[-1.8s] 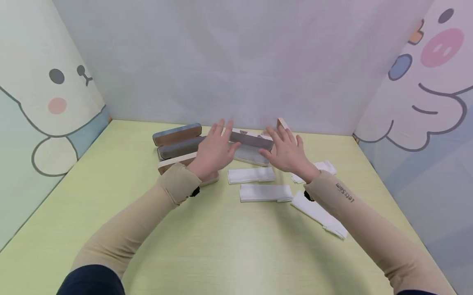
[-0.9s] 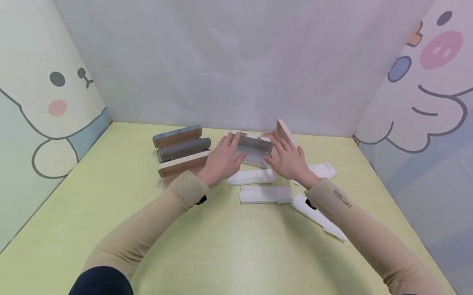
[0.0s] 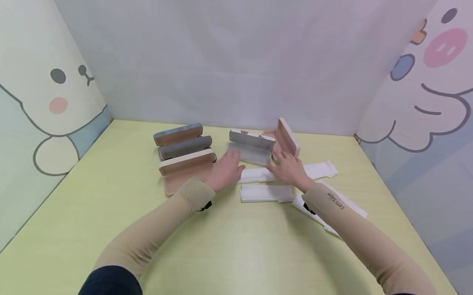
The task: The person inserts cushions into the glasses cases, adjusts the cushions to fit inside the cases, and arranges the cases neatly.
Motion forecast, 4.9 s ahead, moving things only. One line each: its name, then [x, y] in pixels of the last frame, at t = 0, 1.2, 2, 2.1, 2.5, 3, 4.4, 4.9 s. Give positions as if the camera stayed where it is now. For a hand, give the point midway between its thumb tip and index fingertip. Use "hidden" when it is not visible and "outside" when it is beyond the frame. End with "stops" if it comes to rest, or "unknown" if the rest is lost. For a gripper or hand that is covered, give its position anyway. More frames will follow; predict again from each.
folded white cushion: [253, 175] [253, 175] [252, 175] [252, 175] [251, 174] [251, 168] [225, 161] [210, 165]
left hand: [240, 162] [232, 177] [233, 175] [233, 174] [233, 172] [230, 167] [199, 166] [183, 170]
right hand: [270, 158] [272, 172] [273, 178] [273, 177] [275, 176] [276, 170] [250, 157] [234, 159]

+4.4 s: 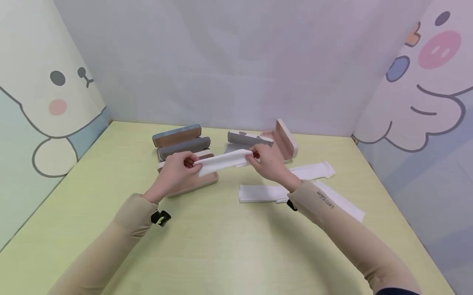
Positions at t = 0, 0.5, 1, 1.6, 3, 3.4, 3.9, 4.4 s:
folded white cushion: [223, 161] [208, 165] [198, 170] [193, 174] [192, 179] stops
left hand: [197, 167] [181, 171] [173, 175] [166, 180] [165, 187] [164, 186] [162, 188] [161, 178]
right hand: [248, 157] [233, 159] [223, 165] [216, 170] [214, 175] [214, 174] [215, 171] [211, 164]

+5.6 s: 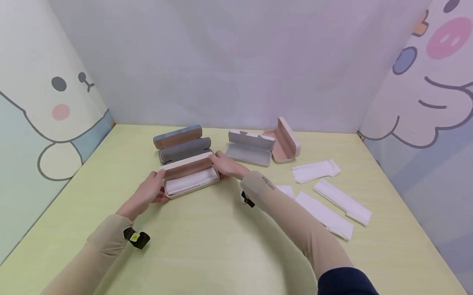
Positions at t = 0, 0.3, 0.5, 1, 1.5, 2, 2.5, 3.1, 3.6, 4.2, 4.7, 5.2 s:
left hand: [161, 174] [161, 176] [160, 177] [161, 177] [161, 179] [162, 181] [162, 182] [163, 184] [163, 185] [163, 187] [163, 188] [163, 190]
right hand: [210, 159] [210, 160] [210, 161] [211, 163] [211, 164] [211, 165] [212, 165] [212, 163] [212, 164] [212, 167] [212, 169] [214, 171]

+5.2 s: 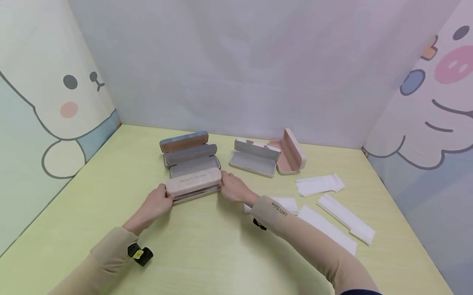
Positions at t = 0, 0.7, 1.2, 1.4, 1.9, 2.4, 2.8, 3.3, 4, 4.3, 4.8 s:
beige glasses case: [194, 186] [194, 187] [194, 189] [194, 189] [193, 195] [192, 200] [191, 202] stops
left hand: [167, 195] [167, 200] [167, 202] [166, 203] [165, 205] [162, 208] [160, 210] stops
right hand: [219, 178] [220, 184] [221, 187] [221, 190] [221, 198] [221, 206] [220, 208] [219, 208] stops

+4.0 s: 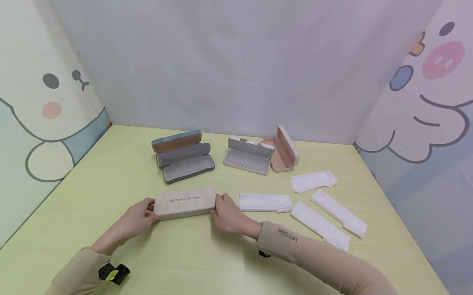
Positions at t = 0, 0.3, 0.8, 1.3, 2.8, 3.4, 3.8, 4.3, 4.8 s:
beige glasses case: [186, 203] [186, 203] [183, 204] [179, 206] [161, 200] stops
left hand: [154, 210] [154, 210] [151, 212] [147, 213] [128, 206] [129, 203] [139, 176] [186, 154] [220, 141]
right hand: [213, 206] [213, 207] [211, 209] [207, 210] [189, 205] [191, 203] [206, 183] [244, 157] [267, 145]

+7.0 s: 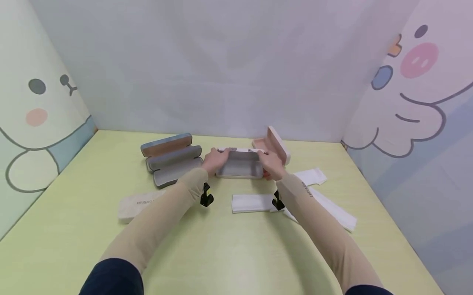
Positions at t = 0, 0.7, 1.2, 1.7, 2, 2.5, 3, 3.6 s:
left hand: [219, 148] [218, 156] [217, 157] [214, 153] [219, 149] [232, 165] [238, 186] [239, 200]
right hand: [261, 154] [260, 161] [260, 160] [267, 153] [272, 149] [276, 161] [280, 180] [281, 196]

